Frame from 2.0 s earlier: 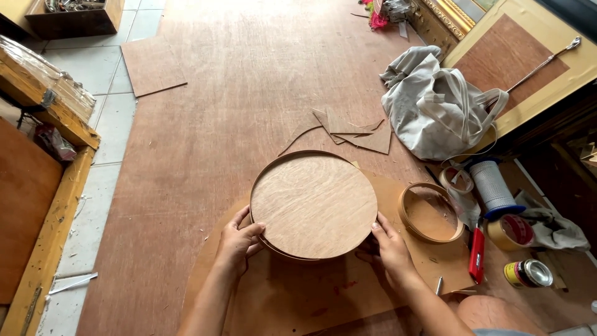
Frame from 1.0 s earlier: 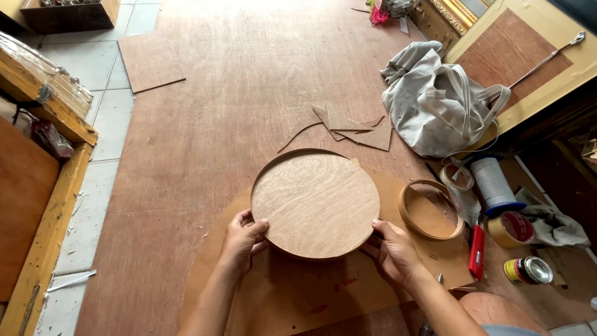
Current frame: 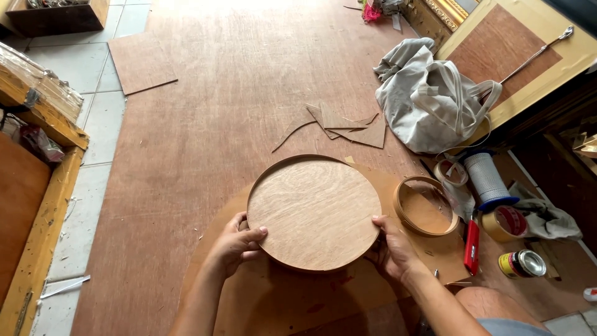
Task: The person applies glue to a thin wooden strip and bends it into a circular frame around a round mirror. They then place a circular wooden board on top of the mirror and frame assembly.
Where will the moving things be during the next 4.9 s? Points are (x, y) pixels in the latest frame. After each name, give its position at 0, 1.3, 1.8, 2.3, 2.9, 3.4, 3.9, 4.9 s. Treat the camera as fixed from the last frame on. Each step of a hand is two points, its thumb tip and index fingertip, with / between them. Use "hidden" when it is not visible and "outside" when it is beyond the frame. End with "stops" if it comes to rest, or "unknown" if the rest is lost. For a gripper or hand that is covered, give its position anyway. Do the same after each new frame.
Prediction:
round wooden board with thin rim frame: (314, 213) (327, 231) (328, 232) (320, 232) (323, 242) (313, 233) (316, 235) (304, 215)
left hand: (266, 230)/(259, 216) (266, 237)/(264, 211) (268, 225)/(264, 227) (264, 214)/(265, 214) (265, 213)/(267, 207) (254, 208)/(257, 211) (258, 210)/(260, 213) (249, 210)/(249, 214)
right hand: (373, 218)/(370, 221) (390, 203)/(379, 199) (391, 208)/(384, 211) (380, 209)/(372, 211) (390, 204)/(373, 210) (377, 209)/(367, 211) (384, 205)/(373, 211) (363, 225)/(355, 223)

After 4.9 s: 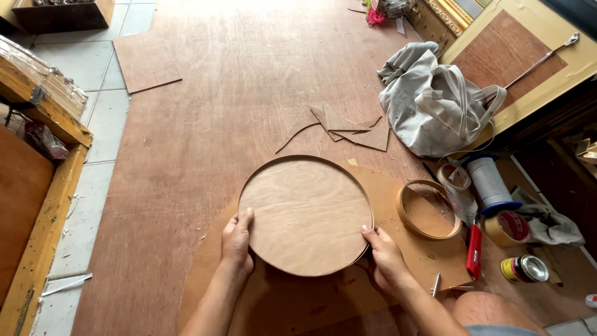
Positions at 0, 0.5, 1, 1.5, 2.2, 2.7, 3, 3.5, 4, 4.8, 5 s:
round wooden board with thin rim frame: (306, 216) (316, 212) (320, 206) (320, 204) (313, 206) stops
left hand: (252, 209)/(251, 213) (261, 218)/(260, 217) (294, 238)/(286, 220) (293, 236)/(287, 231) (308, 244)/(294, 243) (313, 246)/(296, 240) (311, 247)/(307, 245) (307, 245)/(297, 240) (296, 249)/(288, 244) (297, 239)/(290, 244) (291, 238)/(286, 238)
right hand: (365, 227)/(356, 224) (367, 225)/(365, 221) (366, 224)/(369, 218) (342, 240)/(337, 234) (339, 238)/(334, 237) (335, 240)/(333, 243) (334, 239)/(334, 247) (329, 246)/(326, 249) (316, 255)/(313, 253) (340, 239)/(349, 246) (341, 239)/(342, 245)

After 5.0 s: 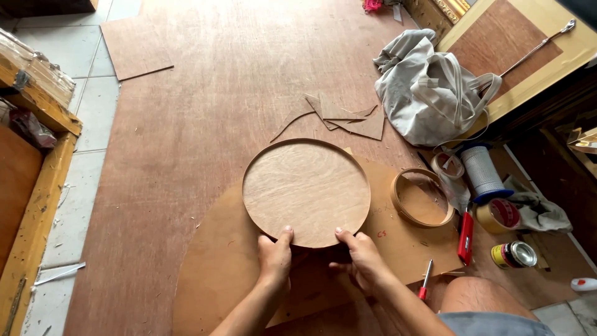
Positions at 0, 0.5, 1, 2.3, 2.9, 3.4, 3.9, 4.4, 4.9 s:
round wooden board with thin rim frame: (307, 193) (306, 190) (311, 190) (302, 204) (311, 174) (306, 189) (316, 227) (318, 224) (297, 179)
left hand: (287, 227)/(282, 228) (285, 223)/(273, 228) (286, 219)/(273, 214) (250, 187)/(247, 177) (241, 191)/(233, 167) (239, 189)/(232, 181) (258, 196)/(257, 189) (255, 195)/(256, 192) (241, 183)/(238, 178)
right hand: (336, 228)/(337, 234) (355, 210)/(351, 219) (345, 219)/(346, 224) (364, 217)/(365, 195) (381, 194)/(385, 185) (392, 196)/(387, 207) (391, 186)/(369, 199) (386, 187)/(365, 190) (355, 206)/(346, 205)

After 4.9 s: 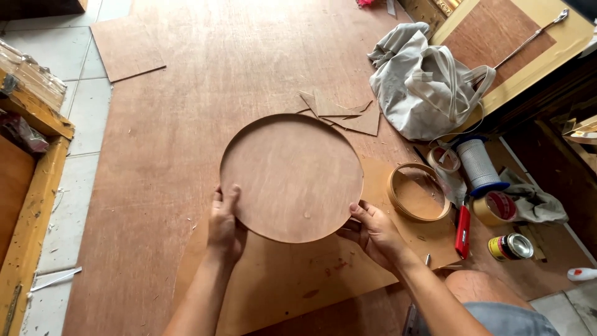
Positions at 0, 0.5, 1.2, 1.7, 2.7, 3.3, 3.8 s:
round wooden board with thin rim frame: (292, 178) (316, 216) (323, 224) (319, 217) (312, 203) (322, 185) (319, 203)
left hand: (236, 183)/(232, 179) (253, 191)/(253, 178) (256, 190)/(263, 191) (251, 191)/(258, 195) (254, 196)/(254, 179) (262, 199)/(262, 188) (251, 192)/(258, 184)
right hand: (351, 204)/(342, 203) (394, 180)/(373, 187) (399, 180)/(376, 187) (392, 178)/(374, 184) (381, 182)/(363, 186) (390, 181)/(374, 179) (396, 185)/(371, 186)

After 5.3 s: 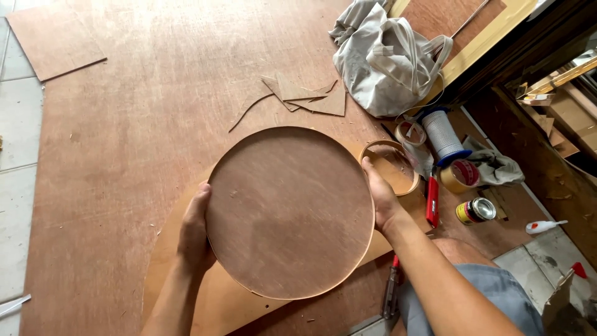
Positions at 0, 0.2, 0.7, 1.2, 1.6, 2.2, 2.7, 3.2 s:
round wooden board with thin rim frame: (290, 213) (293, 184) (283, 190) (289, 199) (287, 201) (290, 215) (285, 201) (285, 209)
left hand: (211, 181)/(225, 180) (224, 184)/(230, 186) (216, 187)/(218, 188) (219, 188)/(222, 187) (217, 189)/(222, 187) (215, 186)/(224, 190) (215, 194)/(218, 191) (211, 192)/(215, 188)
right hand: (364, 157)/(340, 164) (367, 159)/(347, 164) (363, 160)/(343, 168) (361, 158)/(339, 168) (361, 159)/(340, 168) (354, 155)/(331, 170) (354, 160)/(330, 171) (358, 158)/(335, 168)

